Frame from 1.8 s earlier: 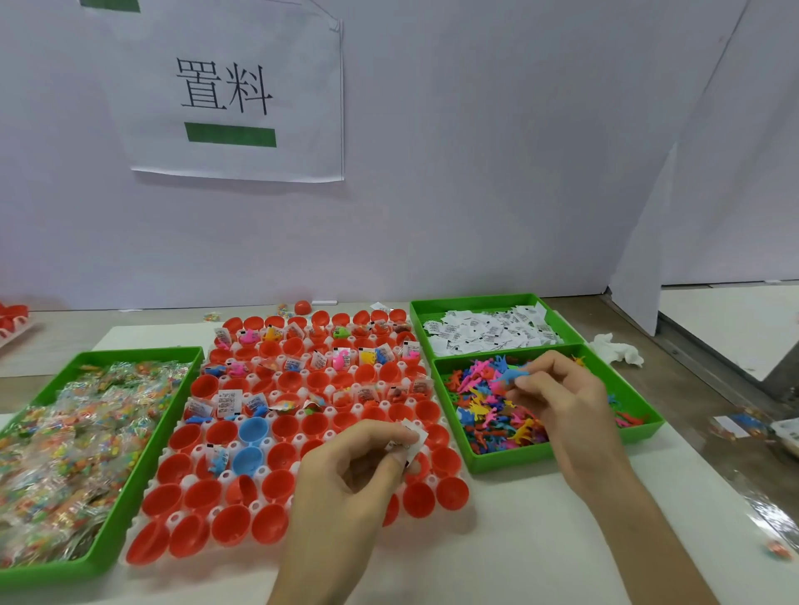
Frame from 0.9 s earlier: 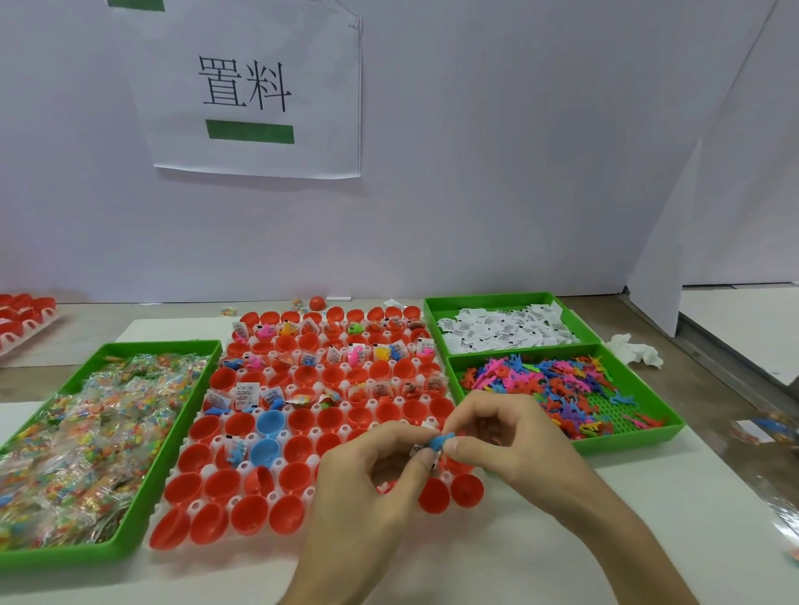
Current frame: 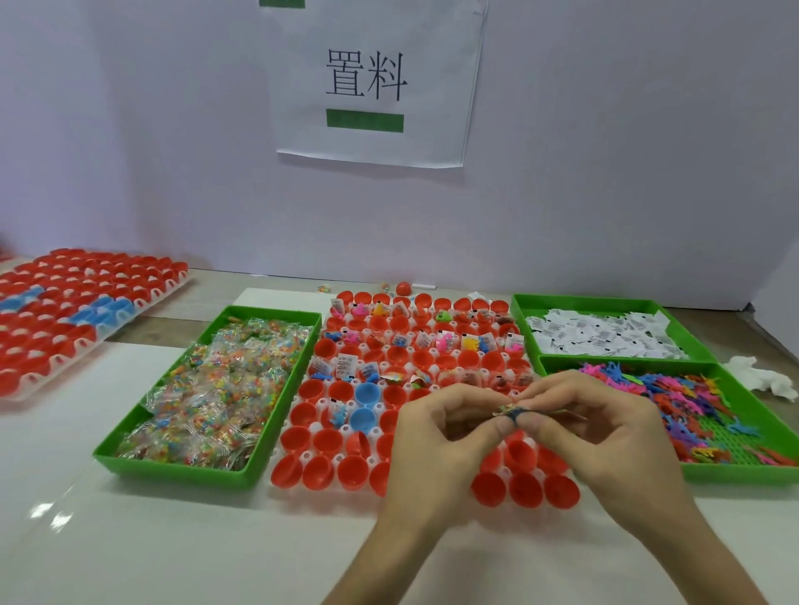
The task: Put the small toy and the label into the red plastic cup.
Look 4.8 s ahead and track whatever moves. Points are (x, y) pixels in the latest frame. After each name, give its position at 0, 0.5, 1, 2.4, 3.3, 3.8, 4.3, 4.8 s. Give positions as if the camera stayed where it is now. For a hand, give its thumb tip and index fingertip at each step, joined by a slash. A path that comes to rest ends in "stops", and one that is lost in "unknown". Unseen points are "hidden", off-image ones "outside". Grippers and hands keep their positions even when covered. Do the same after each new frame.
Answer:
small blue plastic toy: (514, 414) (364, 371) hidden (300, 421) stops
small white paper label: (509, 409) (363, 369) hidden (300, 414) stops
clear packet of colourful candy: hidden hidden hidden hidden (430, 380) (454, 399) (457, 406) (465, 405)
small white paper label: hidden hidden hidden hidden (588, 329) (621, 310) (634, 321) (523, 386)
left hand: (514, 419)/(519, 401) (314, 392)/(317, 369) (172, 446)/(188, 435) (230, 390)/(229, 384) (430, 380)/(447, 355) (448, 410)/(455, 378) (448, 411)/(456, 385) (461, 417)/(465, 374)
right hand: (523, 425)/(521, 416) (364, 370)/(371, 371) (282, 395)/(290, 398) (575, 320)/(569, 314) (581, 326)/(590, 332) (606, 319)/(616, 320) (632, 326)/(615, 307) (527, 393)/(527, 378)

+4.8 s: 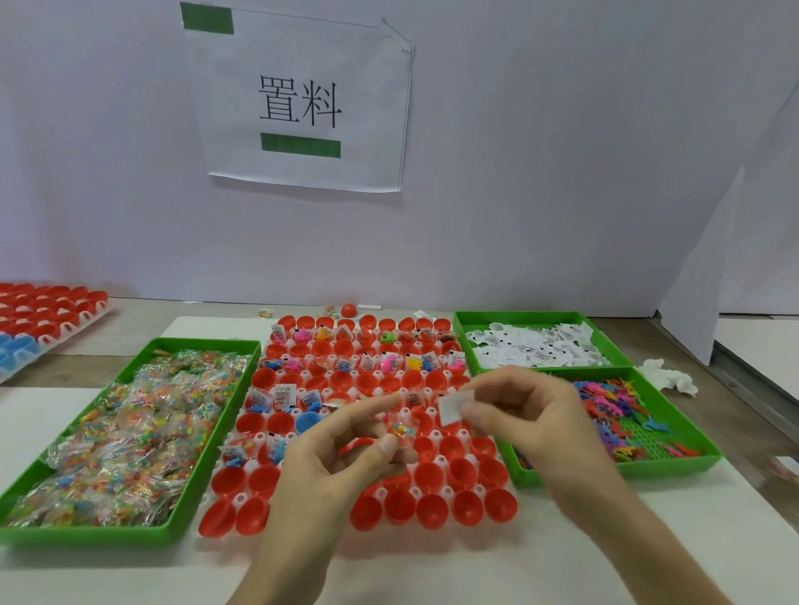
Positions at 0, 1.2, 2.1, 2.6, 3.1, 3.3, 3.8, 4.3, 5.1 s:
clear packet of colourful candy: (401, 430) (421, 457) hidden hidden hidden hidden hidden hidden hidden
small white paper label: (456, 407) (436, 469) (429, 466) (421, 460) (417, 449) (420, 446) (424, 451) (431, 457) (315, 425)
small pink plastic toy: hidden hidden (528, 430) (509, 407) (421, 467) (423, 464) (430, 456) (432, 469) (316, 429)
left hand: (397, 443)/(400, 399) (430, 474)/(441, 445) (426, 473)/(435, 446) (416, 459)/(426, 451) (422, 457)/(427, 440) (416, 456)/(427, 435) (432, 472)/(435, 445) (431, 466)/(442, 449) (242, 437)/(257, 429)
right hand: (460, 414)/(460, 398) (524, 430)/(534, 421) (524, 434)/(532, 432) (517, 407)/(518, 417) (430, 451)/(432, 467) (432, 448)/(433, 464) (433, 453)/(433, 426) (430, 464)/(434, 457) (303, 423)/(306, 424)

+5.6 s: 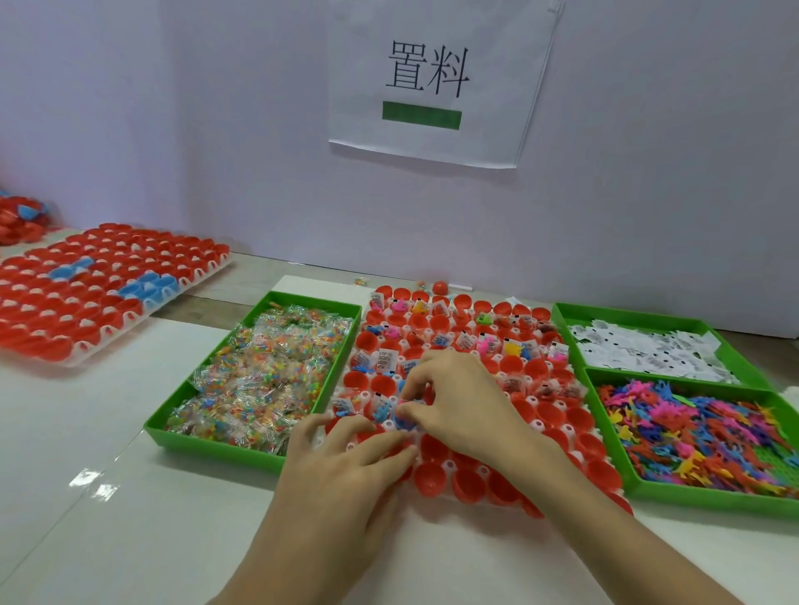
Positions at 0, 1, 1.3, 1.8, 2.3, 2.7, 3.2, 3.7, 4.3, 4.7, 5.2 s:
small white paper label: (420, 398) (406, 409) (406, 409) (406, 409) (406, 409) (406, 409) hidden hidden hidden hidden hidden
small pink plastic toy: (421, 404) (405, 418) (405, 418) (405, 418) (405, 418) (405, 418) hidden hidden hidden hidden hidden
clear packet of colourful candy: hidden hidden hidden (268, 337) (266, 334) (293, 340) (511, 365) hidden hidden hidden hidden
small white paper label: hidden hidden hidden (642, 358) (657, 345) (670, 337) (542, 384) (534, 408) (527, 409) (529, 413) (531, 417)
left hand: (396, 492)/(409, 469) (316, 376)/(328, 359) (288, 377)/(291, 366) (267, 346)/(267, 343) (260, 339)/(261, 326) (288, 350)/(301, 332) (495, 362)/(511, 344) (515, 387)/(544, 386) (515, 411)/(538, 393) (517, 414)/(536, 397) (520, 418)/(538, 408)
right hand: (389, 404)/(396, 409) (483, 342)/(475, 341) (640, 341)/(642, 329) (631, 364)/(635, 353) (662, 357)/(661, 340) (673, 338)/(675, 338) (547, 384)/(550, 374) (545, 414)/(555, 404) (678, 422)/(690, 421) (675, 447)/(686, 452) (672, 432)/(677, 440)

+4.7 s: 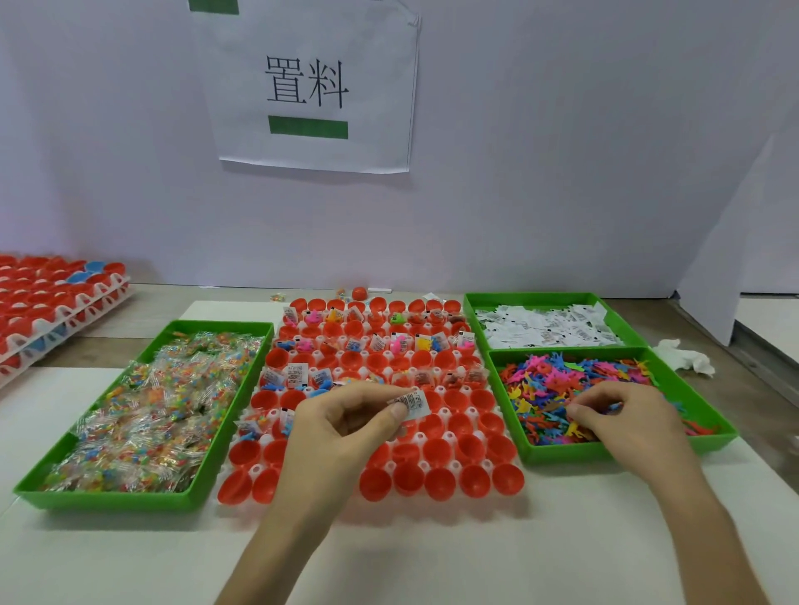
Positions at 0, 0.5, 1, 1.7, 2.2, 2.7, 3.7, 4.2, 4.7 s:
small pink plastic toy: hidden hidden hidden (561, 377) (457, 395) (453, 397) (414, 418) (419, 418) (421, 418)
left hand: (403, 407)/(413, 389) (407, 410)/(417, 398) (407, 409)/(417, 393) (414, 415)/(427, 398) (417, 414)/(425, 398) (416, 411)/(422, 398) (413, 410)/(418, 396) (408, 395)/(433, 396) (410, 394)/(426, 392)
right hand: (563, 410)/(569, 413) (559, 397)/(559, 404) (543, 427)/(542, 407) (572, 368)/(581, 360) (458, 401)/(451, 358) (451, 406)/(432, 383) (419, 411)/(419, 404) (429, 417)/(434, 392) (423, 420)/(429, 388)

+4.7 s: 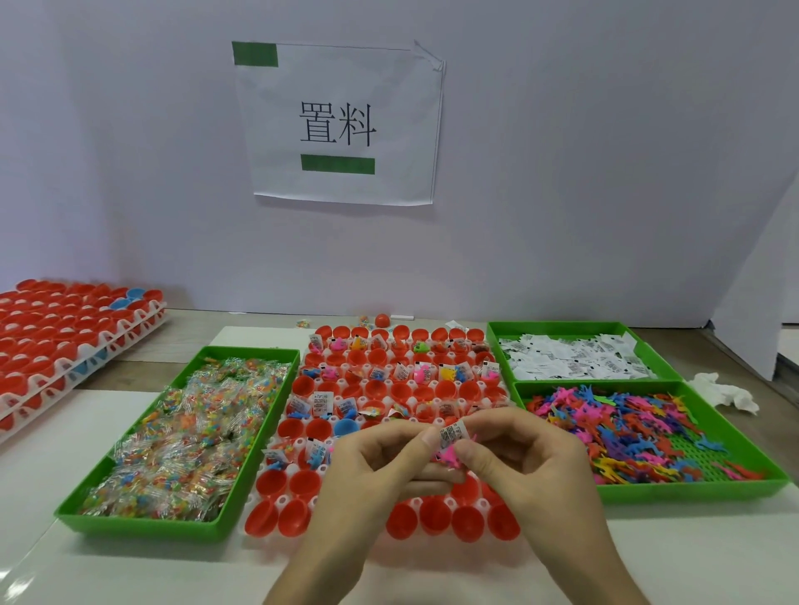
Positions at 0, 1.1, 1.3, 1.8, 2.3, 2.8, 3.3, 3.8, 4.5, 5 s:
small white paper label: (452, 434) (460, 449) (447, 449) (365, 429) (368, 439) (371, 449) stops
small pink plastic toy: (449, 454) (463, 462) (446, 457) (415, 455) (391, 454) (371, 453) stops
clear packet of colourful candy: hidden hidden hidden hidden hidden hidden (211, 424) (266, 405) (472, 426) hidden
small white paper label: hidden hidden hidden hidden hidden hidden (555, 365) (565, 338) (492, 441) (487, 447)
left hand: (440, 430)/(455, 428) (453, 448)/(465, 438) (438, 446)/(451, 434) (246, 373)/(258, 369) (233, 432)/(239, 421) (254, 434)/(242, 413) (216, 427)/(213, 433) (271, 414)/(260, 419) (476, 440)/(483, 418) (478, 458)/(487, 436)
right hand: (453, 458)/(458, 424) (467, 450)/(477, 440) (450, 452)/(449, 426) (364, 430)/(360, 428) (361, 448)/(361, 438) (437, 353)/(432, 357) (552, 370)/(557, 369) (561, 337)/(556, 337) (482, 434)/(482, 463) (534, 394)/(517, 463)

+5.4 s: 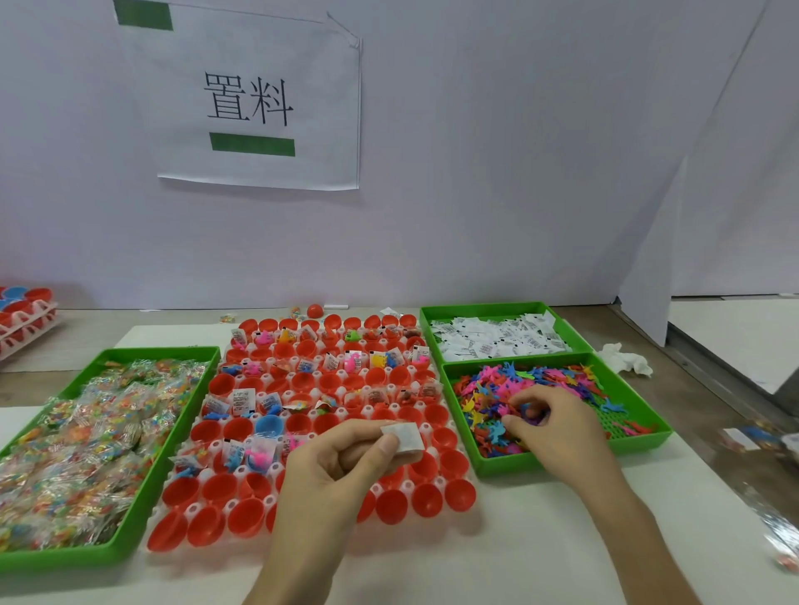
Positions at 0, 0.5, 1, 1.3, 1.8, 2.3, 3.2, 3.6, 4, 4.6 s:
small white paper label: (402, 438) (402, 439) (400, 439) (402, 440) (389, 430) (393, 427) (380, 413) (332, 436) (321, 446) (322, 447)
small red plastic toy: hidden hidden (508, 391) (511, 391) (427, 428) (398, 430) (382, 422) hidden hidden hidden
left hand: (395, 443)/(409, 427) (394, 442)/(406, 421) (394, 442)/(406, 424) (395, 441)/(407, 423) (385, 433)/(391, 420) (391, 438)/(406, 414) (386, 427)/(388, 410) (134, 396)/(149, 388) (133, 429)/(132, 419) (129, 435)/(130, 423)
right hand: (500, 419)/(505, 407) (499, 410)/(506, 404) (519, 380)/(514, 375) (525, 382)/(518, 375) (430, 421)/(429, 408) (407, 427)/(406, 417) (390, 424)/(384, 406) (331, 432)/(328, 431) (316, 440)/(316, 436) (317, 435)/(321, 436)

